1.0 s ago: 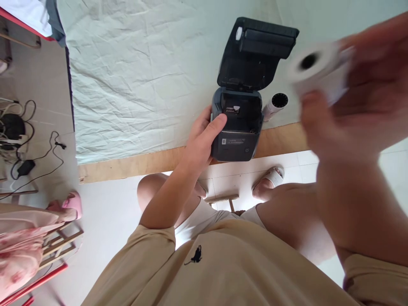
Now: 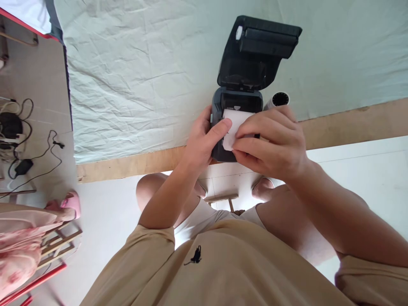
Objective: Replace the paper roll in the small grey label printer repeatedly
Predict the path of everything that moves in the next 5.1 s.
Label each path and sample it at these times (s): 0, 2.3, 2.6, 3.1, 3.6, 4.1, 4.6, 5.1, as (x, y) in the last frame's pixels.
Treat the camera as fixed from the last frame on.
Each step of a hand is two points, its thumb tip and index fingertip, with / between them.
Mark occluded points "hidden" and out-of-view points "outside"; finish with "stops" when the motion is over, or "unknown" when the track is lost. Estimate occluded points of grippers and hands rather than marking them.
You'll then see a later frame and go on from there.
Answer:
white paper roll with narrow core: (237, 123) (237, 145) (238, 139) (239, 124) (381, 48) (319, 77) stops
thin paper roll with wide black core: (278, 102) (278, 102) (278, 102) (278, 102) (278, 102) (278, 102) (277, 104) (306, 90)
left hand: (231, 112)/(229, 115) (204, 100)/(225, 118) (212, 106)/(224, 117) (211, 103)/(227, 115) (198, 93)/(234, 98) (201, 91)/(233, 109) (203, 90)/(234, 110) (223, 103)/(233, 114)
right hand: (241, 139)/(242, 150) (243, 139)/(269, 149) (255, 128)/(286, 130) (248, 119)/(245, 114) (371, 45)/(366, 30) (295, 97)/(319, 65) (268, 119)/(270, 89) (279, 116)/(305, 63)

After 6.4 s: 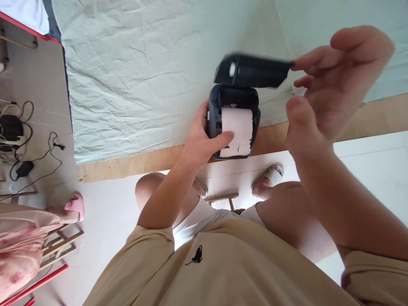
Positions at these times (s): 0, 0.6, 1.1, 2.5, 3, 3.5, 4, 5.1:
thin paper roll with wide black core: (237, 126) (237, 141) (238, 141) (235, 142) (235, 142) (233, 144) (233, 143) (238, 122)
left hand: (238, 134)/(223, 103) (231, 118)/(228, 108) (231, 106)/(230, 111) (222, 127)/(221, 104) (224, 120)/(225, 101) (213, 115)/(223, 102) (206, 102)/(221, 107) (208, 103)/(222, 106)
right hand: (286, 104)/(312, 43) (244, 122)/(244, 87) (246, 122)/(246, 88) unknown

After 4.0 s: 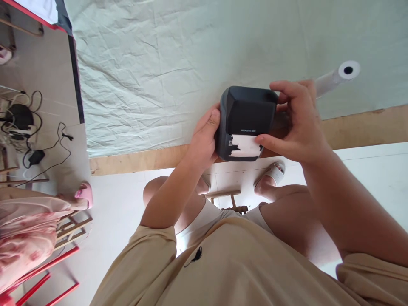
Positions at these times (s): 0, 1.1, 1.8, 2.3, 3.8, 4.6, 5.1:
white paper roll with narrow core: (336, 78) (336, 78) (336, 78) (336, 78) (354, 68) (246, 121) (248, 127)
thin paper roll with wide black core: (245, 146) (251, 125) (275, 111) (292, 101) (286, 100) stops
left hand: (221, 104)/(234, 108) (222, 104)/(235, 107) (221, 105)/(233, 111) (224, 104)/(234, 111) (235, 106)/(240, 104) (243, 120)/(238, 108) (252, 139)/(232, 100)
right hand: (252, 141)/(266, 88) (262, 125)/(254, 110) unknown

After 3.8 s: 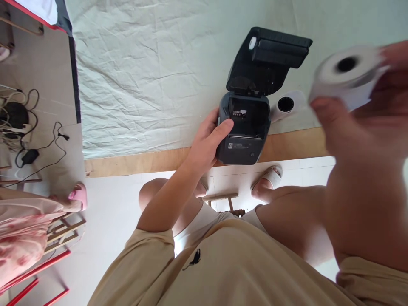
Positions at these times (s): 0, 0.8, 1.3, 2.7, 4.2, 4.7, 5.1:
white paper roll with narrow core: (347, 78) (242, 126) (246, 132) (246, 147) (377, 70) (346, 84) (325, 86)
left hand: (233, 112)/(238, 110) (240, 126)/(236, 114) (249, 144)/(230, 105) (223, 106)/(239, 107) (208, 106)/(237, 115) (213, 105)/(237, 115) (213, 105)/(238, 114)
right hand: (295, 96)/(298, 70) (244, 146)/(250, 150) (285, 113)/(309, 60) (254, 130)/(273, 141) (406, 45)/(371, 37) (305, 100)/(333, 79) (301, 107)/(332, 69)

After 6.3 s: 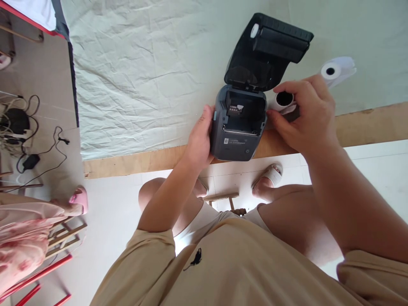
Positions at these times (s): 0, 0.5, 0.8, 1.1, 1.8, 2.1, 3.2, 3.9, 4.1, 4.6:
thin paper roll with wide black core: (282, 101) (281, 101) (283, 103) (298, 92) (244, 118) (244, 120) (244, 128) (243, 146) stops
left hand: (207, 98)/(233, 111) (229, 108)/(236, 110) (228, 107)/(236, 111) (228, 105)/(236, 111) (234, 106)/(235, 115) (230, 112)/(235, 115) (239, 139)/(229, 107) (237, 121)/(232, 105) (233, 119)/(234, 105) (234, 109)/(235, 105)
right hand: (267, 115)/(270, 92) (275, 117)/(284, 85) (279, 114)/(283, 90) (282, 110)/(294, 88) (250, 118)/(241, 121) (263, 115)/(252, 116) (278, 119)/(286, 103) (253, 128)/(254, 90) (252, 129)/(255, 91) (250, 129)/(254, 93)

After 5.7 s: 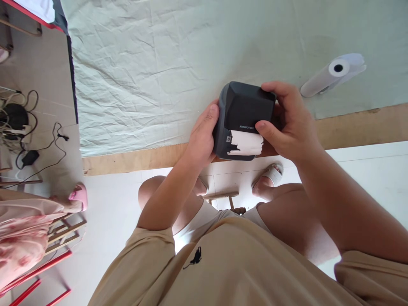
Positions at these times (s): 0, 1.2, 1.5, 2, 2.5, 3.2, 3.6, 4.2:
white paper roll with narrow core: (325, 77) (325, 77) (325, 77) (325, 77) (325, 77) (321, 81) (294, 95) (258, 107)
thin paper roll with wide black core: (246, 143) (248, 114) (252, 123) (337, 83) (407, 50) (397, 51) stops
left hand: (208, 95)/(237, 103) (222, 106)/(236, 102) (225, 106)/(238, 106) (206, 95)/(236, 104) (207, 87)/(238, 106) (209, 97)/(237, 101) (210, 96)/(236, 109) (233, 103)/(240, 102)
right hand: (252, 127)/(258, 91) (259, 112)/(253, 107) (255, 124)/(253, 117) unknown

